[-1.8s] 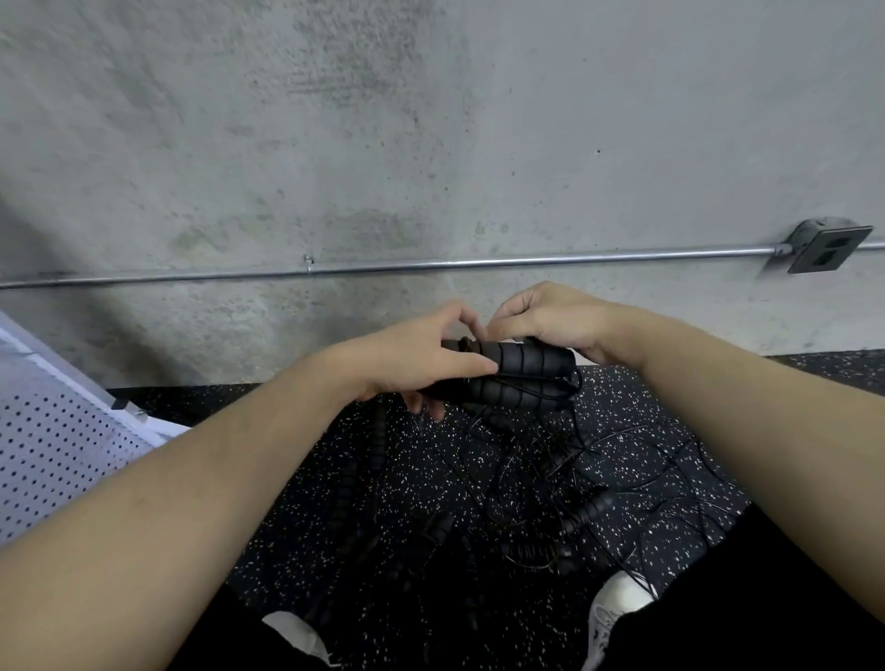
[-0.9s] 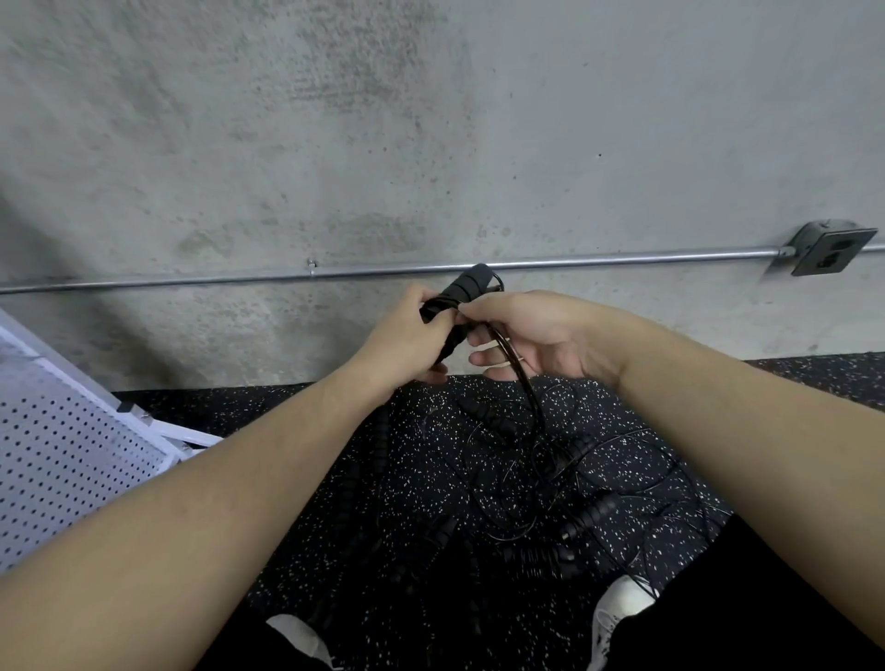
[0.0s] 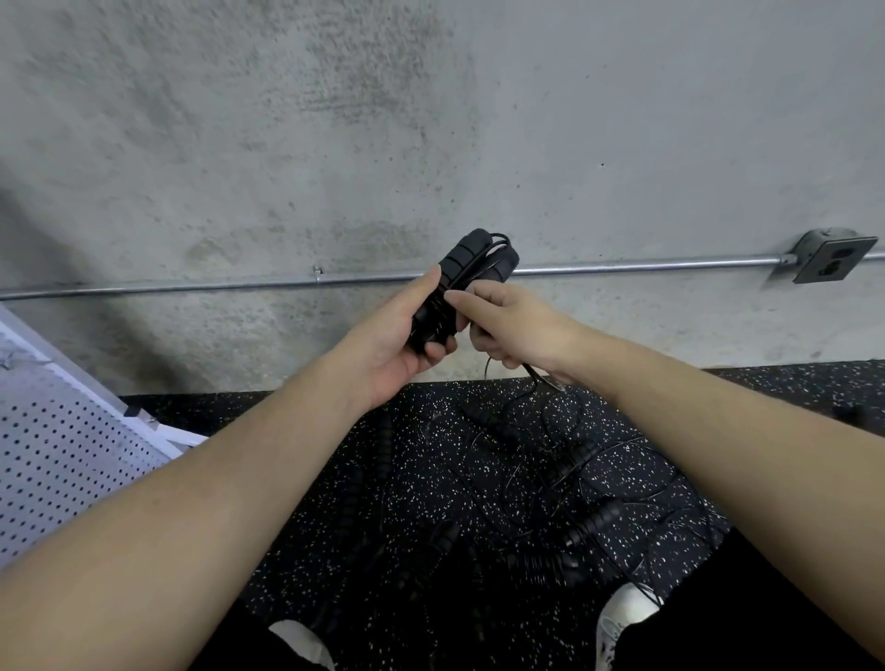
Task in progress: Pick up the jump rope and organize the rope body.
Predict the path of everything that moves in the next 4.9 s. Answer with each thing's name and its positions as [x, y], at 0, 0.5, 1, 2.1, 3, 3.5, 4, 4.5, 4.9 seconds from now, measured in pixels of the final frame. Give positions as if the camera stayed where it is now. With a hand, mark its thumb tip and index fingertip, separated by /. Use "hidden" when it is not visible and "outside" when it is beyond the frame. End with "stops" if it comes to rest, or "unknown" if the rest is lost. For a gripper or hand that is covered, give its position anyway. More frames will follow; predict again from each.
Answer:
black jump rope with foam handles: [456, 291] [418, 258] [457, 304] [459, 348] [453, 314] [449, 299] [430, 273] [449, 280] [486, 377]
left hand: [442, 271]/[461, 300] [401, 249]/[421, 269] [434, 294]/[454, 317] [468, 338]/[460, 337] [449, 297]/[457, 325] [437, 277]/[456, 303] [414, 250]/[432, 277] [425, 253]/[449, 290] [488, 379]/[476, 358]
right hand: [448, 292]/[463, 324] [467, 301]/[458, 329] [475, 342]/[500, 351] [469, 330]/[464, 322] [455, 289]/[459, 325] [460, 292]/[465, 322] [463, 282]/[474, 325] [489, 326]/[510, 349] [496, 352]/[509, 360]

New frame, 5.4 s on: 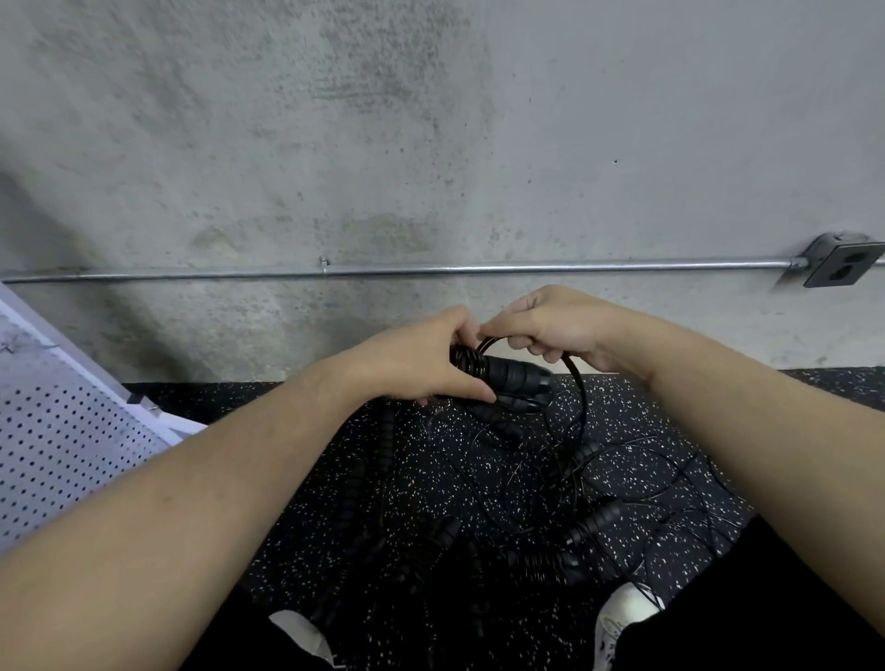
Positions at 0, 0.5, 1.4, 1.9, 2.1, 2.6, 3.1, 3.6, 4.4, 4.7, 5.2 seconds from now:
black jump rope with foam handles: [487, 376] [466, 328] [457, 316] [448, 272] [443, 256] [465, 296] [488, 375] [463, 363] [450, 326] [455, 314] [450, 300]
left hand: [496, 399]/[478, 352] [489, 323]/[470, 320] [464, 265]/[477, 316] [441, 250]/[464, 277] [428, 236]/[461, 261] [456, 256]/[482, 297] [500, 368]/[491, 359] [477, 364]/[461, 359] [471, 304]/[471, 316] [461, 263]/[485, 321] [443, 265]/[473, 294]
right hand: [478, 330]/[496, 341] [469, 304]/[484, 336] [469, 288]/[485, 326] [483, 271]/[513, 311] [489, 270]/[508, 310] [511, 320]/[545, 336] [504, 352]/[509, 360] [474, 335]/[463, 337] [472, 290]/[473, 318] [482, 289]/[482, 316] [485, 291]/[514, 330]

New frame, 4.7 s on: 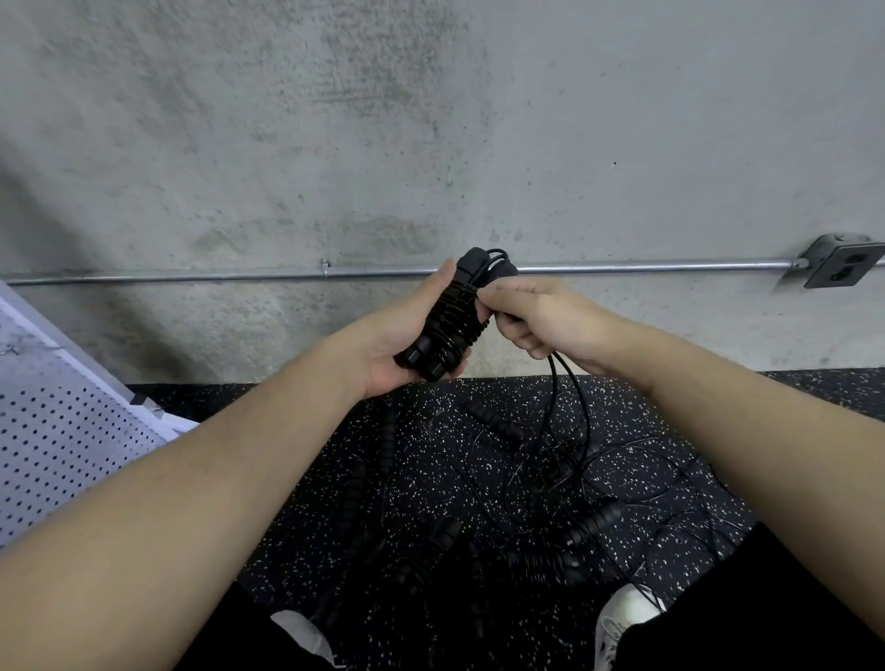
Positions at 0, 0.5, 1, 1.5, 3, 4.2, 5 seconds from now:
black jump rope with foam handles: [454, 315] [448, 301] [437, 292] [474, 351] [460, 340] [438, 311] [495, 369]
left hand: [459, 265]/[483, 322] [442, 267]/[472, 296] [433, 257]/[473, 285] [493, 319]/[500, 341] [486, 319]/[478, 322] [445, 260]/[478, 306] [514, 404]/[519, 309]
right hand: [480, 291]/[480, 317] [483, 293]/[511, 331] [504, 307]/[541, 329] [526, 326]/[540, 320] [492, 320]/[502, 327] [526, 308]/[559, 328] [500, 340]/[535, 331]

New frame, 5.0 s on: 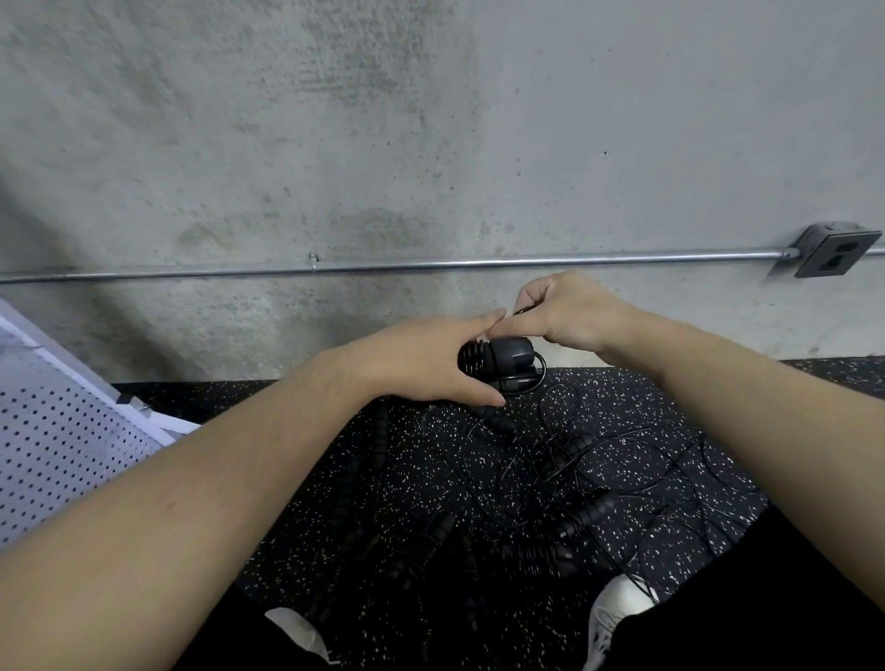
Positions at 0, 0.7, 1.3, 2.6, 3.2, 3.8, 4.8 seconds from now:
black jump rope with foam handles: [484, 362] [461, 332] [471, 309] [474, 314] [473, 311] [462, 339] [473, 333]
left hand: [504, 397]/[509, 302] [479, 348]/[463, 301] [488, 316]/[465, 282] [488, 316]/[494, 277] [492, 289]/[506, 260] [476, 291]/[498, 272] [494, 294]/[492, 240]
right hand: [489, 333]/[525, 324] [486, 277]/[476, 321] [496, 271]/[492, 297] [496, 303]/[508, 291] [498, 277]/[515, 269] [492, 276]/[491, 272] [499, 269]/[492, 286]

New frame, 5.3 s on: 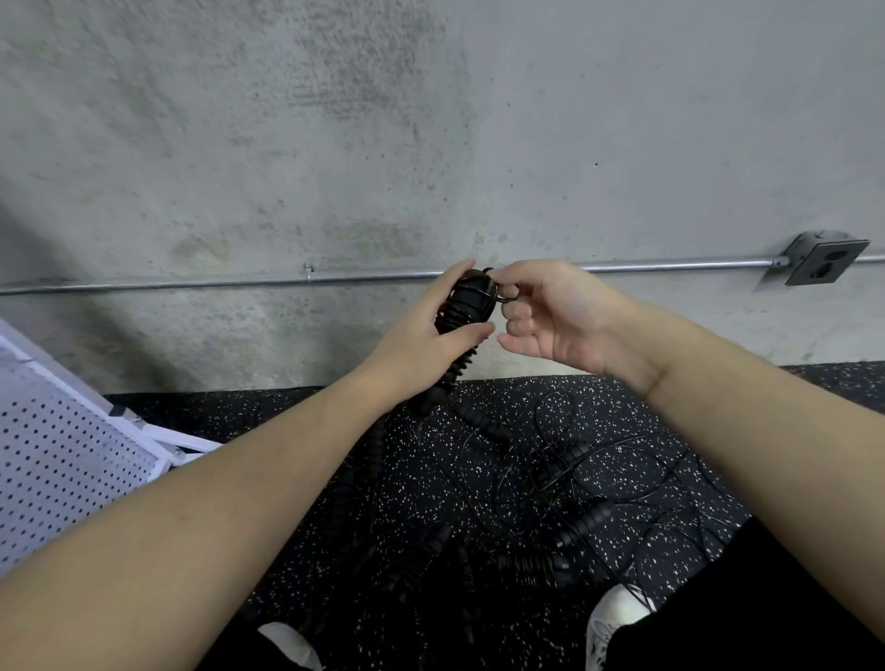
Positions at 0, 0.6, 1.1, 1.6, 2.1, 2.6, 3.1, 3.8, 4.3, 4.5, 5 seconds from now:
black jump rope with foam handles: [460, 325] [485, 335] [472, 345] [423, 392] [368, 445] [358, 521] [350, 547] [338, 585] stops
black jump rope with ribbed grips: [343, 504] [343, 504] [343, 504] [343, 504] [343, 504] [343, 504] [341, 485] [354, 464] [366, 395] [365, 377] [353, 379]
left hand: [486, 325]/[471, 260] [493, 353]/[482, 273] [482, 366]/[476, 293] [461, 377]/[442, 340] [393, 463]/[379, 404] [374, 543]/[369, 505] [346, 499]/[346, 491] [364, 472]/[352, 457] [382, 399]/[385, 387] [395, 365]/[391, 368] [392, 305]/[402, 307]
right hand: [486, 276]/[510, 289] [502, 278]/[530, 295] [490, 279]/[491, 296] [467, 307]/[460, 326] [416, 415]/[416, 423] [397, 467]/[397, 474] [397, 472]/[395, 479] [398, 465]/[395, 469] [408, 420]/[399, 399] [404, 390]/[413, 374] [421, 382]/[442, 401]

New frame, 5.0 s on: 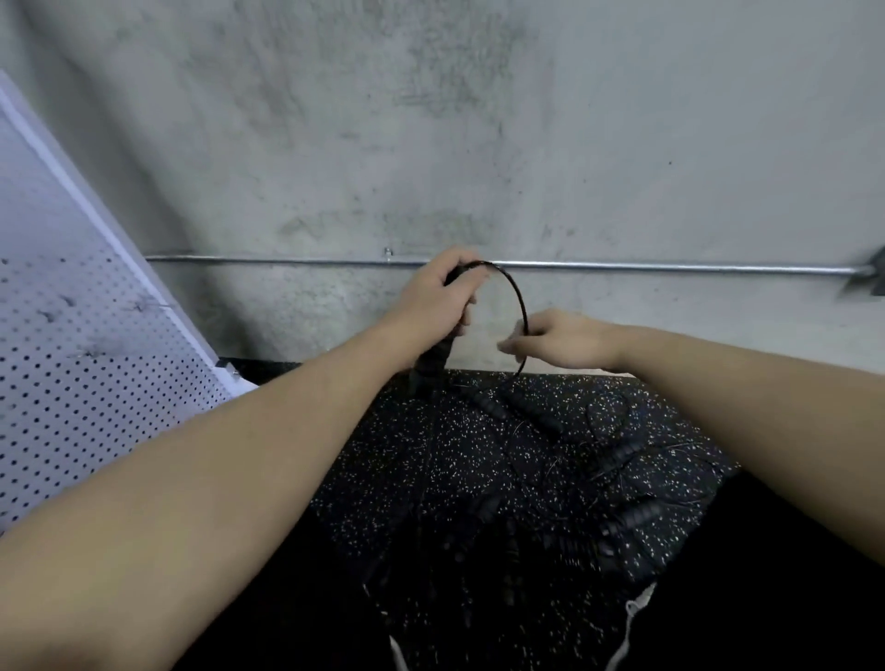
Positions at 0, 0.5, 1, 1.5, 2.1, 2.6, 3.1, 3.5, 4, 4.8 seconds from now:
black jump rope with ribbed grips: [440, 332] [389, 320] [418, 332] [514, 318] [453, 313] [505, 316] [471, 317] [477, 331] [495, 334] [492, 313]
left hand: [481, 268]/[489, 271] [368, 262]/[371, 260] [462, 272]/[429, 250] [536, 323]/[542, 290] [463, 309]/[452, 326] [533, 312]/[519, 325] [478, 296]/[486, 277] [501, 341]/[494, 297] [520, 316]/[504, 330] [509, 298]/[522, 288]
right hand: [496, 342]/[513, 362] [561, 313]/[559, 344] [578, 269]/[596, 314] [541, 293]/[574, 325] [560, 325]/[562, 364] [523, 292]/[540, 320] [549, 301]/[552, 338] [533, 319]/[541, 342] [518, 298]/[524, 322] [520, 282]/[534, 319]

